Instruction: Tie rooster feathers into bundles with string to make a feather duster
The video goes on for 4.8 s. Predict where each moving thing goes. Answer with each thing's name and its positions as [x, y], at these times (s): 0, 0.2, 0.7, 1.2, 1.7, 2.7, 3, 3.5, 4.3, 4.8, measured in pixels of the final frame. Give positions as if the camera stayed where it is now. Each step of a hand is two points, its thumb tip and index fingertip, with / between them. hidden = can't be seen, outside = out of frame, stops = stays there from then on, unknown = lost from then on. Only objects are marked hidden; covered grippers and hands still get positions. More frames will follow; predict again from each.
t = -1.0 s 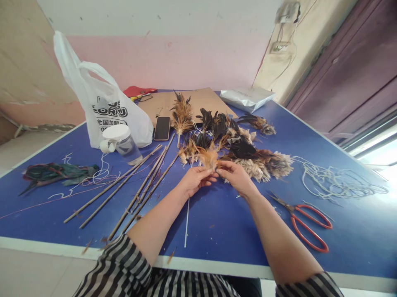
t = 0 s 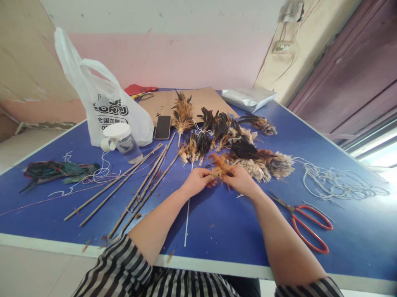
small orange-brown feather bundle: [220, 168] [219, 168] [198, 155] [210, 164] [212, 162] [223, 167] [224, 168] [217, 164] [215, 163] [211, 158]
left hand: [219, 176]/[218, 181] [220, 179]/[218, 184] [207, 165]/[209, 165] [216, 174]/[218, 174] [218, 174]/[220, 177] [220, 178]/[224, 178] [220, 179]/[224, 180] [216, 173]/[218, 176] [216, 174]/[218, 174] [214, 170]/[216, 171]
right hand: [221, 177]/[214, 175] [218, 177]/[214, 177] [217, 170]/[218, 165] [217, 174]/[220, 165] [219, 173]/[217, 173] [217, 172]/[215, 167] [217, 172]/[215, 168] [216, 173]/[217, 162] [222, 175]/[223, 164] [263, 196]/[261, 199]

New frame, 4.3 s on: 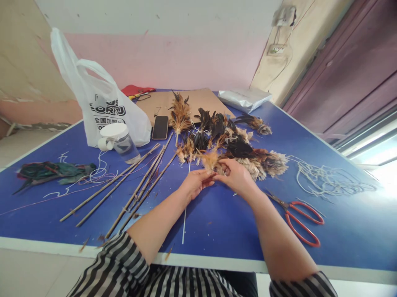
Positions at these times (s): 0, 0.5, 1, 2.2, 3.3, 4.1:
small orange-brown feather bundle: [212, 162] [208, 157] [214, 162] [242, 174] [209, 177] [206, 178]
short piece of white string: hidden [251, 197] [249, 196] [253, 191] [210, 192] [207, 193]
left hand: [213, 172]/[215, 173] [211, 169]/[213, 170] [217, 174]/[219, 175] [246, 187]/[246, 188] [210, 190]/[212, 193] [207, 193]/[211, 193]
right hand: [219, 174]/[220, 163] [259, 194]/[257, 196] [257, 193]/[255, 195] [261, 190]/[258, 186] [215, 187]/[212, 190] [211, 187]/[209, 190]

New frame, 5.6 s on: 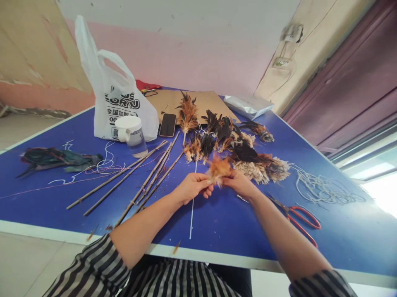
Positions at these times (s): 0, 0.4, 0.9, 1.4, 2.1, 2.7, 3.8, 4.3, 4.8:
small orange-brown feather bundle: [218, 171] [211, 169] [225, 190] [200, 159] [221, 175] [212, 167] [214, 179] [213, 181] [212, 185]
short piece of white string: hidden [208, 184] [216, 185] [203, 182] [207, 182] [211, 182] hidden hidden hidden
left hand: [215, 182]/[215, 188] [208, 178]/[207, 186] [215, 192]/[215, 199] [203, 172]/[203, 175] [217, 195]/[218, 193] [212, 180]/[212, 183] [212, 190]/[211, 195] [215, 192]/[212, 198] [207, 190]/[209, 189]
right hand: [218, 181]/[216, 180] [212, 186]/[209, 189] [216, 182]/[217, 186] [210, 188]/[208, 192] [213, 187]/[205, 174] [214, 183]/[216, 189] [216, 179]/[214, 183] [215, 182]/[214, 187] [214, 185]/[215, 190]

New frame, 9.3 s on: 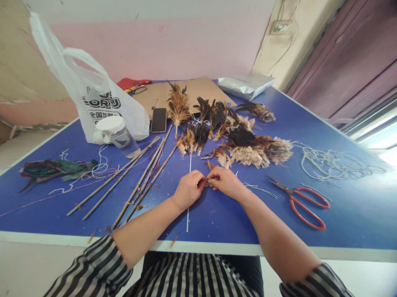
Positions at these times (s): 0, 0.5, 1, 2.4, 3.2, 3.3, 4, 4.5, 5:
small orange-brown feather bundle: [207, 175] [208, 174] [208, 175] [207, 180] [210, 175] [210, 174] [187, 140] [182, 143] [182, 143]
left hand: [204, 181]/[206, 183] [203, 181]/[206, 184] [204, 181]/[206, 183] [196, 182]/[199, 185] [201, 176]/[199, 175] [206, 179]/[201, 177] [186, 148]/[184, 150] [195, 151]/[196, 152] [222, 166]/[220, 167]
right hand: [211, 182]/[207, 182] [210, 181]/[208, 179] [211, 181]/[208, 182] [219, 186]/[217, 188] [227, 166]/[224, 161] [236, 157]/[234, 155] [231, 159]/[230, 156] [238, 162]/[237, 166] [232, 168]/[230, 171]

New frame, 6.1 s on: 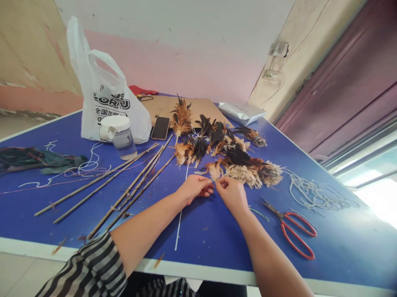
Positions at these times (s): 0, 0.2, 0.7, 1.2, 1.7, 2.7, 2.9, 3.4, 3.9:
left hand: [214, 182]/[215, 184] [216, 180]/[217, 182] [213, 178]/[214, 178] [215, 180]/[215, 180] [219, 188]/[218, 190] [220, 186]/[218, 192] [220, 191]/[217, 194] [214, 181]/[214, 182] [216, 183]/[216, 184]
right hand: [218, 183]/[218, 187] [215, 182]/[214, 186] [219, 177]/[219, 178] [222, 176]/[223, 182] [216, 181]/[217, 186] [217, 180]/[217, 186] [216, 180]/[216, 186] [211, 187]/[218, 164] [213, 186]/[222, 165]

